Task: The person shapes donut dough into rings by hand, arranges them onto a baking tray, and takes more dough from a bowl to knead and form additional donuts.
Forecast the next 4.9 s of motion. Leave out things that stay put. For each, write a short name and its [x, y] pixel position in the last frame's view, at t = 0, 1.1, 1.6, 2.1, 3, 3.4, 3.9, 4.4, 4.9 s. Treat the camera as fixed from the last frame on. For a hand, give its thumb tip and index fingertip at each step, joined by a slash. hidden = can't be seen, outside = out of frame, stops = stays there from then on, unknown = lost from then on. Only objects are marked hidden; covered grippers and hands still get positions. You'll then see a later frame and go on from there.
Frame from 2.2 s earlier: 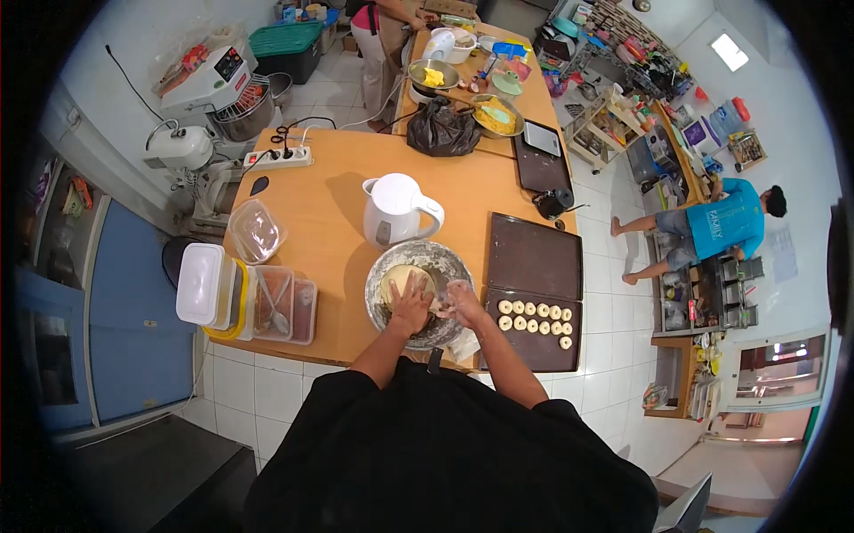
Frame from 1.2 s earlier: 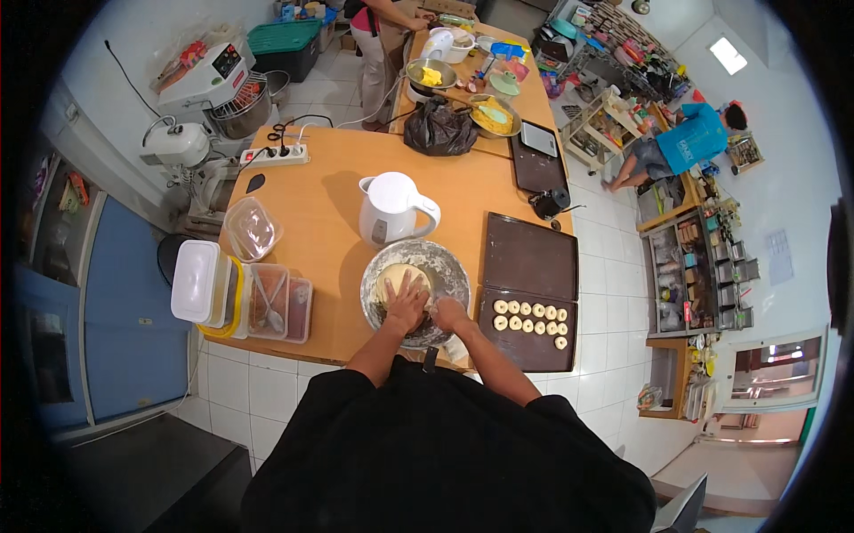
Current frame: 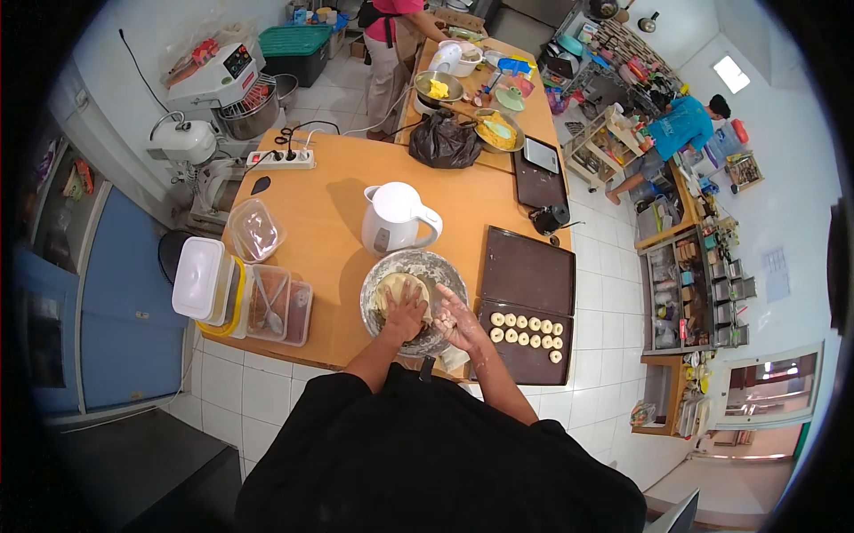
small piece of donut dough: [444, 321] [457, 303] [436, 301] [414, 299] hidden hidden hidden hidden hidden
left hand: [424, 316]/[422, 302] [420, 324]/[427, 298] [414, 252]/[449, 254] [402, 253]/[420, 259] [416, 267]/[434, 246] [409, 279]/[435, 254] [391, 262]/[415, 245] [390, 273]/[423, 258] [411, 273]/[431, 250]
right hand: [446, 298]/[438, 281] [463, 275]/[461, 266] [416, 279]/[432, 253] [457, 267]/[469, 244] [434, 270]/[453, 239] [423, 281]/[434, 249] [413, 280]/[423, 250] [420, 282]/[430, 254] [432, 289]/[432, 247]

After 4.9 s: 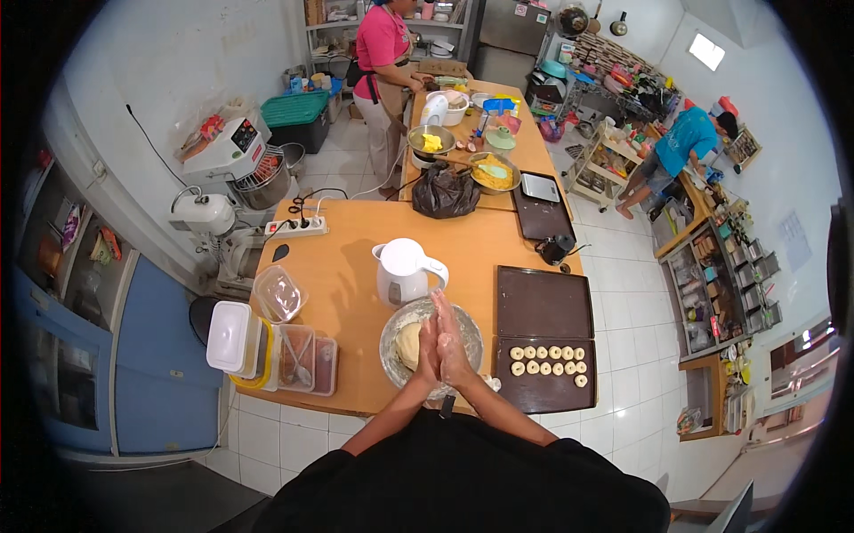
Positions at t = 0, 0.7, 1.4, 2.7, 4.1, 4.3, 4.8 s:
left hand: [421, 319]/[439, 296] [417, 320]/[435, 300] [424, 325]/[440, 306] [417, 329]/[432, 305] [399, 314]/[435, 299] [406, 322]/[435, 302] [399, 314]/[436, 297]
right hand: [440, 331]/[438, 293] [443, 329]/[439, 298] [444, 326]/[440, 300] [432, 328]/[432, 301] [423, 332]/[433, 301] [414, 340]/[423, 306] [427, 330]/[434, 301]

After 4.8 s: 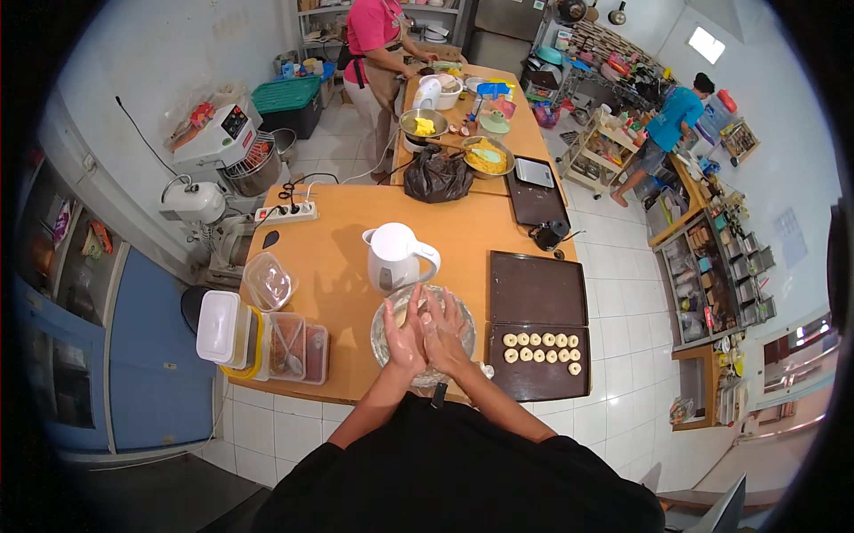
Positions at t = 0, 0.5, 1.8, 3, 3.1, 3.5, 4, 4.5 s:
left hand: [387, 301]/[424, 283] [395, 306]/[426, 291] [415, 326]/[425, 285] [407, 314]/[425, 284] [409, 318]/[428, 289] [411, 316]/[429, 289] [407, 311]/[429, 284] [417, 322]/[431, 293]
right hand: [416, 317]/[423, 287] [413, 325]/[418, 294] [447, 304]/[455, 278] [438, 316]/[444, 288] unknown

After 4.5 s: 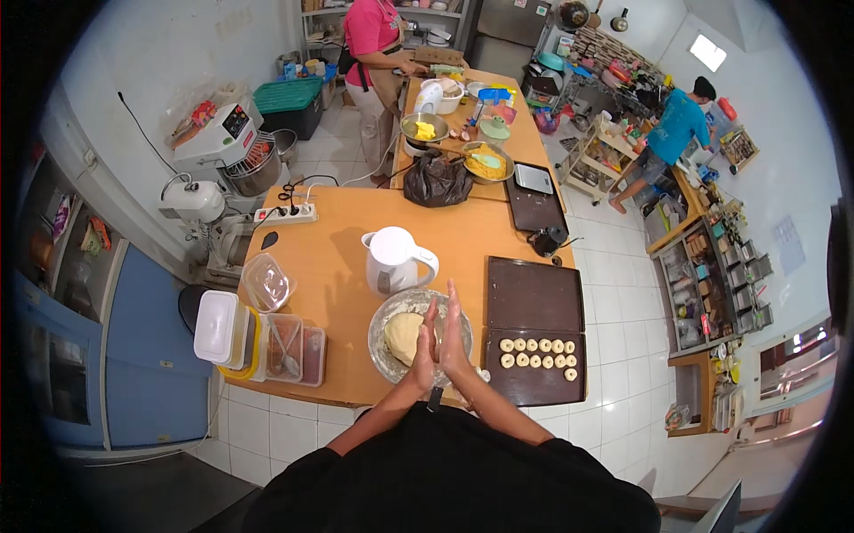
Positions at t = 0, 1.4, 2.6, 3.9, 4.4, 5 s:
left hand: [418, 325]/[433, 297] [407, 318]/[432, 295] [377, 292]/[425, 273] [379, 297]/[433, 279] unknown

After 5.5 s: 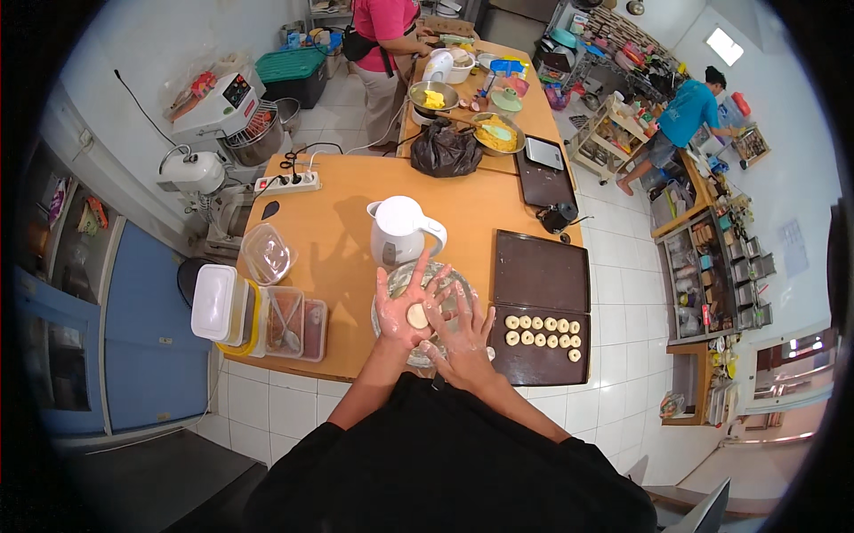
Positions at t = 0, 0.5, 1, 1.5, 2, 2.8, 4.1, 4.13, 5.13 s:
right hand: [423, 343]/[426, 305] [422, 346]/[420, 315] [431, 348]/[425, 322] [426, 341]/[426, 309] [420, 346]/[414, 319] [429, 335]/[429, 302] [427, 340]/[431, 304] [426, 339]/[430, 303] [418, 348]/[415, 315]

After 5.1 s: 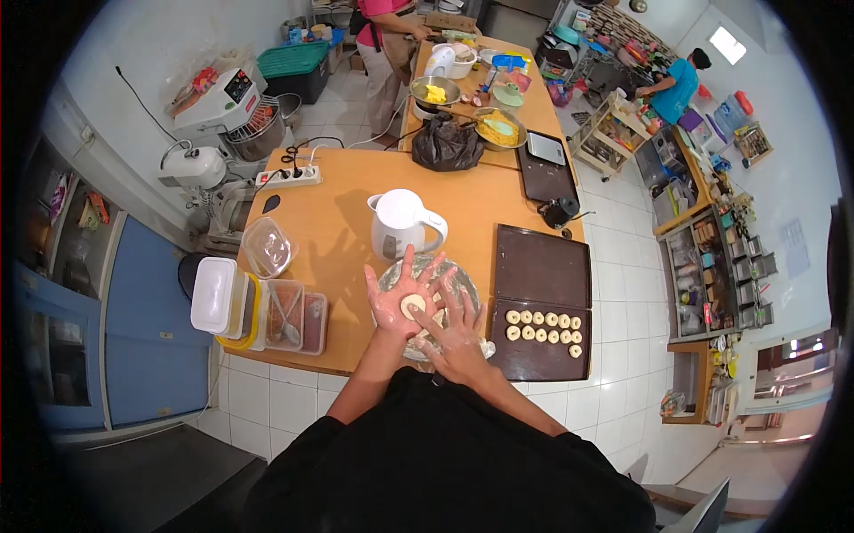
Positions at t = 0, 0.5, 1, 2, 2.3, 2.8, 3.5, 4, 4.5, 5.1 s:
small piece of donut dough: [412, 306] [421, 308] [421, 306] [426, 310] [426, 311] [428, 314] [427, 313] [426, 314] [433, 315] [437, 318]
left hand: [362, 265]/[415, 239] [377, 264]/[429, 247] [373, 264]/[428, 243] [379, 259]/[438, 241] [380, 259]/[439, 241] [379, 261]/[440, 243] [381, 261]/[441, 243] [382, 266]/[438, 250] [390, 267]/[444, 255] [397, 264]/[448, 254]
right hand: [418, 341]/[415, 307] [421, 329]/[426, 293] [418, 341]/[418, 305] [432, 338]/[435, 312] [428, 340]/[435, 312] [426, 350]/[432, 317] [423, 365]/[430, 313] [426, 362]/[431, 313] [433, 357]/[436, 314] [444, 329]/[444, 319]

